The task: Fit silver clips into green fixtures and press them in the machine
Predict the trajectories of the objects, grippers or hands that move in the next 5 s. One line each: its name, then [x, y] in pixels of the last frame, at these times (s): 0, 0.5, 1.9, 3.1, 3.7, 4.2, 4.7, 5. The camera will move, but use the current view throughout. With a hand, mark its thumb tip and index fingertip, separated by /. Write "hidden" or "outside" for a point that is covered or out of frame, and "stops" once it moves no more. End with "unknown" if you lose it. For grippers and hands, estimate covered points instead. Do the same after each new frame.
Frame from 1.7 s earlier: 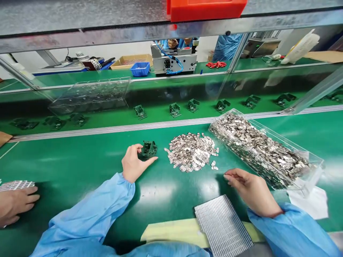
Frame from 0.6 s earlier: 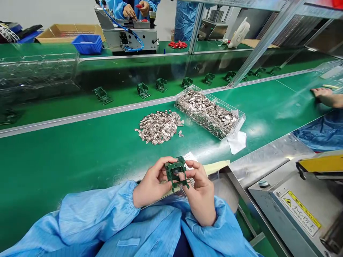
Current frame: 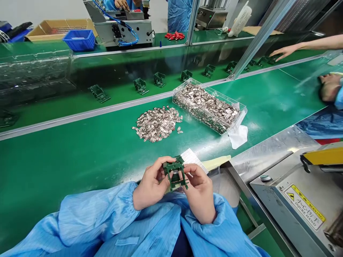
green plastic fixture: [175, 173] [182, 183] [188, 149] [198, 149] stops
ribbed silver sheet of strips: [192, 160] [192, 160] [192, 160] [190, 169] stops
left hand: [174, 175]/[175, 163] [183, 184]/[183, 173] [192, 156]/[186, 145] [203, 157]/[198, 144] [203, 158]/[199, 145] [206, 162]/[203, 147] [205, 160]/[201, 147] [203, 156]/[198, 144]
right hand: [179, 172]/[181, 174] [186, 183]/[189, 186] [218, 172]/[211, 167] [200, 182]/[194, 188] [200, 182]/[192, 185] [200, 182]/[192, 186] [197, 183]/[191, 185] [201, 180]/[199, 183]

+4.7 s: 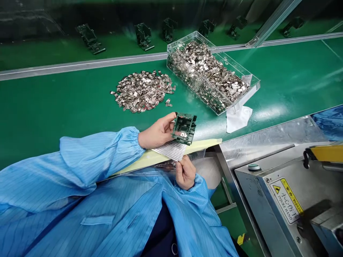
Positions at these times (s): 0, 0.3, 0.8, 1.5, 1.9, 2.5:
green plastic fixture: [184, 128] [182, 126] [153, 138] [159, 143] [177, 164] hidden
ribbed silver sheet of strips: [173, 149] [174, 148] [171, 142] [166, 132] stops
left hand: [187, 138]/[188, 123] [184, 133]/[184, 119] [150, 140]/[152, 123] [151, 148]/[152, 130] [166, 162]/[184, 131] outside
right hand: [178, 161]/[172, 163] [183, 160]/[181, 162] [157, 140]/[157, 140] [156, 141]/[165, 140] [170, 177]/[188, 146] unknown

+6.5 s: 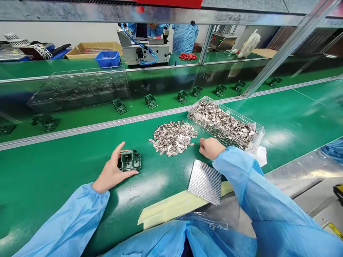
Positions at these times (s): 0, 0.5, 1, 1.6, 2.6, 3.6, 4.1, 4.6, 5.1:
green plastic fixture: [130, 161] [199, 181] [201, 194] [202, 195] [218, 183] [219, 179] [223, 186] [225, 191] [226, 189]
left hand: [138, 169]/[126, 143] [206, 196]/[196, 170] [206, 203]/[201, 181] [201, 195]/[202, 183] [226, 191]/[216, 173] [223, 183]/[218, 170] [220, 189]/[221, 175] [220, 193]/[221, 178] [226, 193]/[222, 176]
right hand: [204, 149]/[202, 148] [222, 198]/[220, 201] [207, 195]/[205, 197] [207, 196]/[208, 196] [235, 209]/[221, 207] [225, 207]/[220, 209] [224, 190]/[222, 191] [225, 190]/[224, 192] [227, 193]/[236, 180]

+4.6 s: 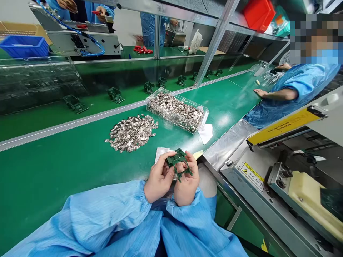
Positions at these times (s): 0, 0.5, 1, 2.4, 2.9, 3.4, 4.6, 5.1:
green plastic fixture: [332, 202] [332, 202] [332, 202] [235, 178] [209, 150] hidden [83, 102] [83, 102]
green plastic fixture: [180, 164] [179, 162] [306, 236] hidden hidden hidden hidden hidden
green plastic fixture: hidden hidden hidden hidden outside outside [55, 158] [69, 169]
small silver clip: hidden hidden hidden hidden hidden hidden [159, 158] [158, 171]
left hand: [175, 167]/[175, 155] [178, 165]/[176, 152] [254, 195]/[265, 177] [232, 182]/[241, 173] [204, 162]/[213, 144] unknown
right hand: [179, 163]/[179, 166] [180, 165]/[187, 153] outside/[336, 222] unknown

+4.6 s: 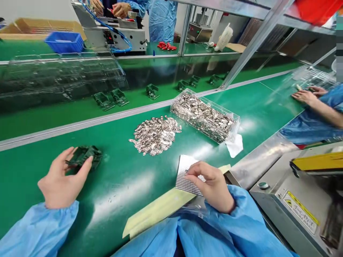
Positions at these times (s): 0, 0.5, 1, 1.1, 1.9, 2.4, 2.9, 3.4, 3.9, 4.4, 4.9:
green plastic fixture: [86, 158] [97, 172] [154, 192] [173, 199] [189, 210] [189, 214] [208, 224] [223, 182] [222, 177] [221, 182] [224, 187]
ribbed silver sheet of strips: [189, 175] [189, 175] [189, 175] [189, 175] [189, 175] [189, 175] [189, 175] [195, 189] [194, 181] stops
small silver clip: [186, 172] [186, 188] [186, 206] [188, 204] hidden hidden hidden hidden hidden hidden hidden
left hand: [94, 157]/[73, 145] [111, 180]/[85, 151] [163, 195]/[151, 173] [179, 204]/[166, 178] [180, 208]/[179, 192] [180, 205]/[179, 193] [193, 213]/[193, 198] [211, 178]/[211, 167] [211, 175]/[208, 162] [209, 180]/[208, 166] [212, 184]/[209, 170]
right hand: [184, 172]/[187, 178] [201, 196]/[196, 192] [192, 207]/[189, 209] [195, 206]/[192, 208] [186, 202]/[186, 206] [186, 206]/[189, 208] [208, 211]/[206, 212] [206, 199]/[197, 206] [200, 201]/[203, 212] [212, 181]/[211, 180] [211, 179]/[207, 176]

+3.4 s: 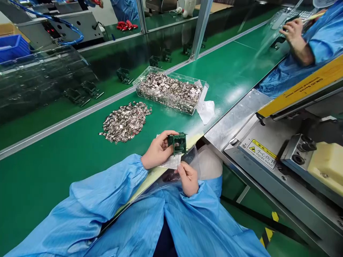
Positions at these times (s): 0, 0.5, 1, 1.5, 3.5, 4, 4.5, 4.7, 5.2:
green plastic fixture: hidden hidden hidden outside [241, 158] [206, 138] [63, 104] [73, 101] [73, 101]
ribbed silver sheet of strips: [171, 161] [172, 153] stops
left hand: [178, 146]/[178, 136] [174, 142]/[173, 132] [172, 147]/[173, 135] [174, 149]/[172, 138] [239, 170]/[244, 150] [197, 151]/[207, 126] [70, 105]/[54, 102] [60, 111]/[39, 106] outside
right hand: [179, 165]/[175, 174] [179, 169]/[183, 177] [177, 147]/[176, 147] [176, 146]/[175, 145] unknown

